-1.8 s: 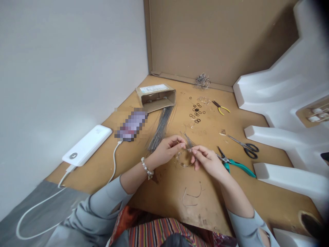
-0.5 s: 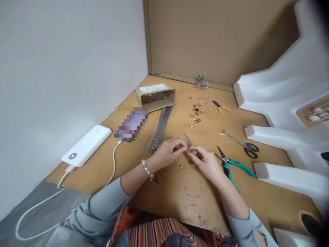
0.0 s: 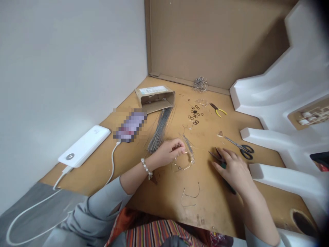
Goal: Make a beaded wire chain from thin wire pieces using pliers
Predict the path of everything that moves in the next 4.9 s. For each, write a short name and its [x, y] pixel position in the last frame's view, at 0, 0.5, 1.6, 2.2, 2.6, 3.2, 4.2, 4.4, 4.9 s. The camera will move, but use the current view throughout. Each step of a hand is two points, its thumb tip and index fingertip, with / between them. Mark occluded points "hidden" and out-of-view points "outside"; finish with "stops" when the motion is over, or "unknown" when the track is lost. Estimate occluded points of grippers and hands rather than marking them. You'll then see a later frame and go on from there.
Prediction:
green-handled needle-nose pliers: [223, 163] [226, 167] [208, 166] [187, 174] [184, 177] [194, 174] [200, 148] [199, 148] [195, 151]
beaded wire chain: [184, 162] [184, 160] [182, 159] [182, 156] [181, 157] [183, 157] [184, 152] [186, 153] [183, 157]
left hand: [184, 148]/[184, 152] [184, 154]/[184, 153] [181, 150]/[182, 150] [177, 145]/[180, 147] [178, 149]/[182, 147] [179, 151]/[179, 154] [181, 144]/[183, 146] [183, 148]/[182, 151] [183, 146]/[183, 149]
right hand: [214, 161]/[218, 149] [229, 177]/[229, 161] [211, 174]/[203, 160] [195, 181]/[183, 166] [192, 183]/[179, 168] [201, 182]/[191, 166] [192, 149]/[194, 145] [192, 148]/[194, 145] [187, 151]/[188, 146]

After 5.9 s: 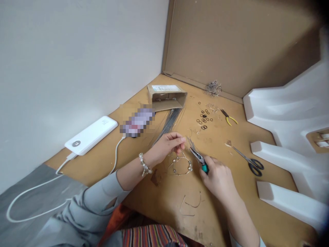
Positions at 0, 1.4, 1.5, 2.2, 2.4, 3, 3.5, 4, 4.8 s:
green-handled needle-nose pliers: [204, 165] [203, 172] [203, 175] [203, 171] [203, 167] [202, 167] [201, 173] [219, 167] [221, 166]
left hand: [186, 139]/[183, 144] [189, 148]/[185, 152] [190, 150]/[186, 154] [188, 146]/[182, 150] [188, 147]/[182, 151] [188, 147]/[182, 151] [188, 149]/[184, 152] [191, 156]/[187, 159] [190, 155]/[190, 151]
right hand: [205, 167]/[201, 161] [198, 175]/[192, 171] [197, 182]/[189, 174] [203, 172]/[197, 164] [204, 168]/[199, 155] [203, 167]/[198, 155] [198, 174]/[196, 174] [216, 162]/[217, 154] [195, 163]/[194, 160]

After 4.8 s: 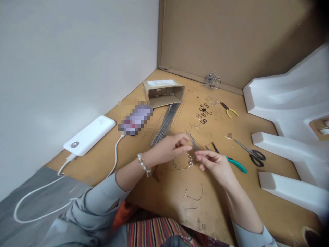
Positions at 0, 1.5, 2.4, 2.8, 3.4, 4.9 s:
left hand: [190, 149]/[189, 146] [190, 151]/[189, 154] [191, 143]/[189, 146] [190, 141]/[188, 145] [189, 140]/[186, 147] [191, 144]/[190, 149]
right hand: [195, 157]/[194, 154] [196, 154]/[195, 157] [189, 161]/[188, 161] [195, 155]/[192, 156] [192, 157]/[190, 151] [192, 156]/[193, 154]

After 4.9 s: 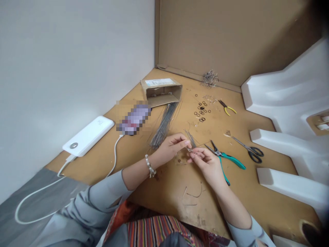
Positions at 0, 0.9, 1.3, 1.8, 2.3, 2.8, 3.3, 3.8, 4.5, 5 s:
green-handled needle-nose pliers: [221, 156] [221, 156] [221, 156] [221, 156] [220, 157] [219, 167] [213, 166] [213, 170] [215, 170] [213, 169]
right hand: [191, 154]/[192, 152] [194, 156]/[189, 152] [193, 157]/[189, 155] [196, 154]/[191, 152] [222, 169]/[226, 155] [221, 175]/[218, 162] [218, 174]/[213, 160] [220, 178]/[210, 165] [223, 179]/[211, 165] [220, 177]/[211, 164]

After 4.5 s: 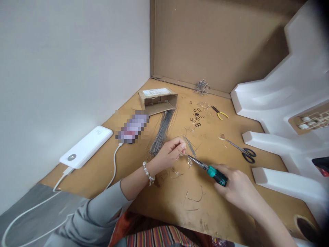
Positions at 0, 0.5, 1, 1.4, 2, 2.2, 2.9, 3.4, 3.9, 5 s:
green-handled needle-nose pliers: [213, 172] [211, 170] [205, 165] [210, 159] [210, 157] [204, 160] [206, 156] [207, 157] [206, 158] [206, 154]
beaded wire chain: [184, 163] [182, 161] [180, 156] [185, 148] [180, 148] [180, 150] [189, 162] [194, 168] [190, 166] [175, 159]
left hand: [186, 144]/[183, 152] [185, 144]/[183, 152] [181, 139]/[179, 145] [184, 141]/[184, 140] [180, 139]/[180, 143] [180, 141]/[181, 145] [186, 152]/[188, 156] [193, 159]/[193, 161] [191, 155]/[192, 158] [179, 145]/[179, 151]
right hand: [221, 180]/[208, 168] [218, 178]/[209, 167] [209, 171]/[202, 162] [212, 166]/[206, 158] [211, 165]/[208, 154] [207, 166]/[204, 155] [198, 163]/[199, 156] [197, 163]/[199, 158] [197, 165]/[198, 159] [209, 155]/[207, 147]

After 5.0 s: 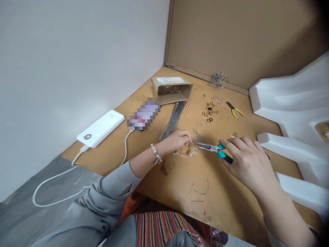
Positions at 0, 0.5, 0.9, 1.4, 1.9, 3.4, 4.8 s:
beaded wire chain: [186, 151] [187, 155] [189, 156] [189, 156] [190, 155] stops
left hand: [191, 138]/[190, 144] [191, 141]/[189, 147] [190, 143]/[192, 148] [190, 144]/[192, 149] [191, 143]/[193, 148] [192, 148]/[194, 149] [195, 143]/[194, 145]
right hand: [223, 152]/[221, 144] [226, 147]/[225, 144] [228, 148]/[227, 147] [229, 148]/[228, 149] [235, 150]/[230, 147] [234, 152]/[231, 152] [236, 152]/[232, 146]

